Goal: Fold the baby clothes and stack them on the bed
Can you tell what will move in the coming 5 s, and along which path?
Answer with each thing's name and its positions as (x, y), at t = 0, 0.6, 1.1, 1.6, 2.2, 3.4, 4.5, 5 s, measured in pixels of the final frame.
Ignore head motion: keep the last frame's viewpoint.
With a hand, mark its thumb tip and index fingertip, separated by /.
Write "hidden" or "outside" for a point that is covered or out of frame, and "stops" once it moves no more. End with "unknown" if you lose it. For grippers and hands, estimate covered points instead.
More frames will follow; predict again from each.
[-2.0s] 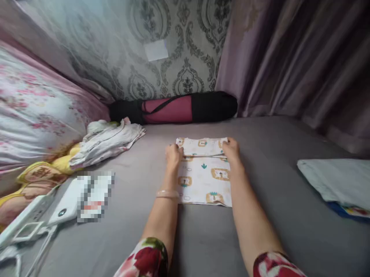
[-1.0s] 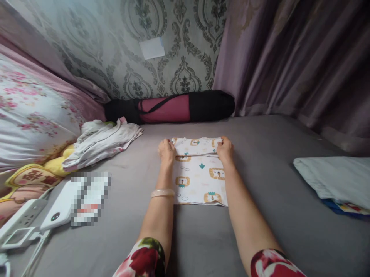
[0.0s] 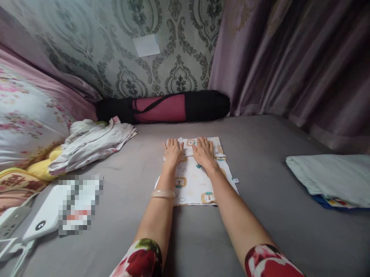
left hand: (182, 144)/(177, 140) (173, 140)/(173, 137) (155, 138)/(156, 136) (158, 142)/(161, 141) (160, 143)/(162, 142) (164, 144)/(166, 143) (167, 148)/(163, 150) (168, 155)/(161, 154)
right hand: (194, 145)/(198, 139) (202, 145)/(205, 141) (203, 143)/(205, 140) (203, 142)/(212, 137) (195, 145)/(202, 138) (168, 145)/(173, 137) (236, 173)/(235, 168) (235, 190)/(232, 180)

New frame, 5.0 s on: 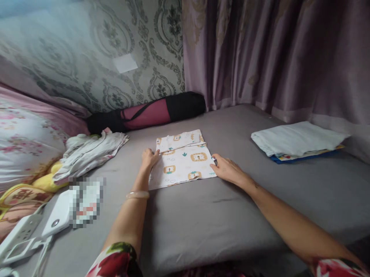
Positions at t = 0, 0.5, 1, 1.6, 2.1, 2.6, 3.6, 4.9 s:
white lion-print baby garment: (183, 158) (184, 158) (182, 157) (181, 156) (183, 170) (184, 165) (185, 159) (185, 160)
left hand: (158, 151)/(153, 152) (159, 174)/(153, 167) (158, 180)/(155, 166) (146, 183)/(156, 173) (140, 206)/(154, 195) unknown
right hand: (213, 165)/(212, 159) (215, 177)/(209, 170) (212, 164)/(210, 166) (214, 159)/(210, 159) (227, 180)/(219, 180) (219, 158)/(217, 160) (208, 143)/(210, 144) (184, 158)/(181, 150)

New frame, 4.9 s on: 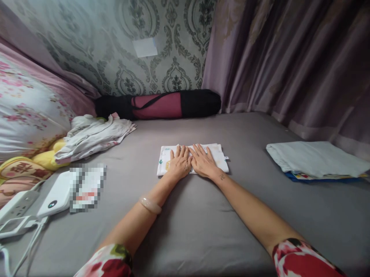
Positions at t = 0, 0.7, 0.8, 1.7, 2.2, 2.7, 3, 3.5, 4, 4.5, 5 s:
left hand: (191, 157)/(188, 149) (186, 157)/(185, 150) (183, 156)/(184, 150) (185, 155)/(181, 147) (181, 155)/(175, 147) (176, 153)/(169, 147) (175, 153)/(168, 148) (171, 160)/(168, 152) (177, 157)/(172, 149) (183, 155)/(179, 148) (188, 158)/(184, 150)
right hand: (193, 159)/(190, 149) (190, 159)/(189, 150) (188, 160)/(187, 151) (197, 155)/(198, 145) (201, 154)/(203, 144) (205, 152)/(209, 144) (205, 153)/(208, 145) (211, 155)/(213, 147) (206, 154)/(209, 145) (200, 153)/(203, 145) (198, 155)/(200, 146)

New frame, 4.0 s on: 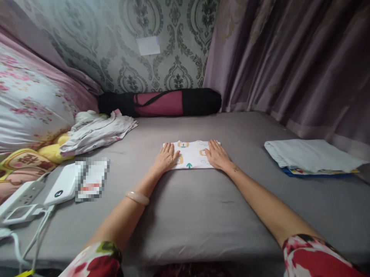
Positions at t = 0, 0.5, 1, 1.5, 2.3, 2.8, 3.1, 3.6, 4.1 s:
left hand: (179, 151)/(174, 144) (185, 150)/(181, 143) (189, 153)/(186, 145) (186, 151)/(188, 147) (175, 150)/(177, 144) (177, 151)/(180, 143) (185, 153)/(184, 145) (185, 152)/(181, 144) (181, 150)/(175, 145)
right hand: (207, 149)/(210, 142) (201, 149)/(204, 141) (199, 150)/(201, 142) (194, 151)/(195, 143) (179, 151)/(179, 143) (185, 151)/(185, 142) (187, 154)/(187, 145) (194, 152)/(196, 143) (201, 149)/(204, 141)

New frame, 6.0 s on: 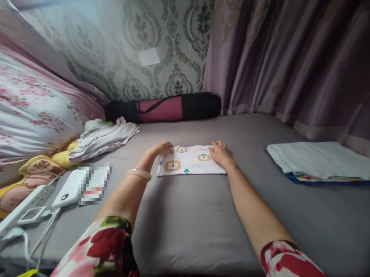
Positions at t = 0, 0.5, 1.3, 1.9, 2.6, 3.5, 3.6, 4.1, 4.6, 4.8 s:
white lion-print baby garment: (191, 160) (191, 160) (193, 139) (191, 159) stops
left hand: (172, 152)/(173, 149) (171, 152)/(172, 150) (162, 139)/(166, 138) (159, 165)/(168, 166) (185, 154)/(187, 146) (185, 154)/(181, 147) (185, 155)/(181, 149) (178, 153)/(172, 149) (172, 152)/(170, 149) (172, 153)/(170, 151)
right hand: (211, 148)/(211, 144) (210, 147)/(211, 145) (219, 140)/(213, 137) (221, 163)/(216, 164) (191, 154)/(190, 145) (196, 154)/(197, 146) (196, 155)/(197, 148) (203, 152)/(206, 146) (206, 150)/(209, 144) (207, 153)/(210, 147)

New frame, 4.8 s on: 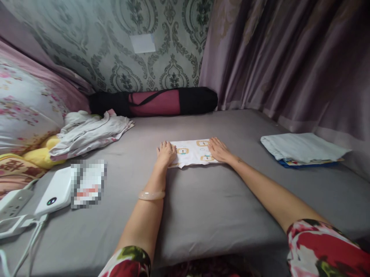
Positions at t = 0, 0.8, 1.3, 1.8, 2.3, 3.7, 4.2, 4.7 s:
white lion-print baby garment: (193, 152) (191, 153) (193, 153) (193, 152) (193, 153) (192, 154) (191, 154) (206, 147)
left hand: (174, 147)/(171, 145) (164, 144)/(165, 140) (159, 144)/(162, 139) (158, 143)/(161, 139) (158, 143)/(161, 139) (171, 147)/(166, 146) (175, 154)/(166, 156) (198, 135)/(192, 134)
right hand: (208, 145)/(210, 140) (191, 150)/(192, 143) (178, 150)/(181, 144) (170, 150)/(172, 143) (162, 152)/(163, 144) (224, 146)/(222, 147) (217, 149)/(218, 150) (231, 148)/(229, 148)

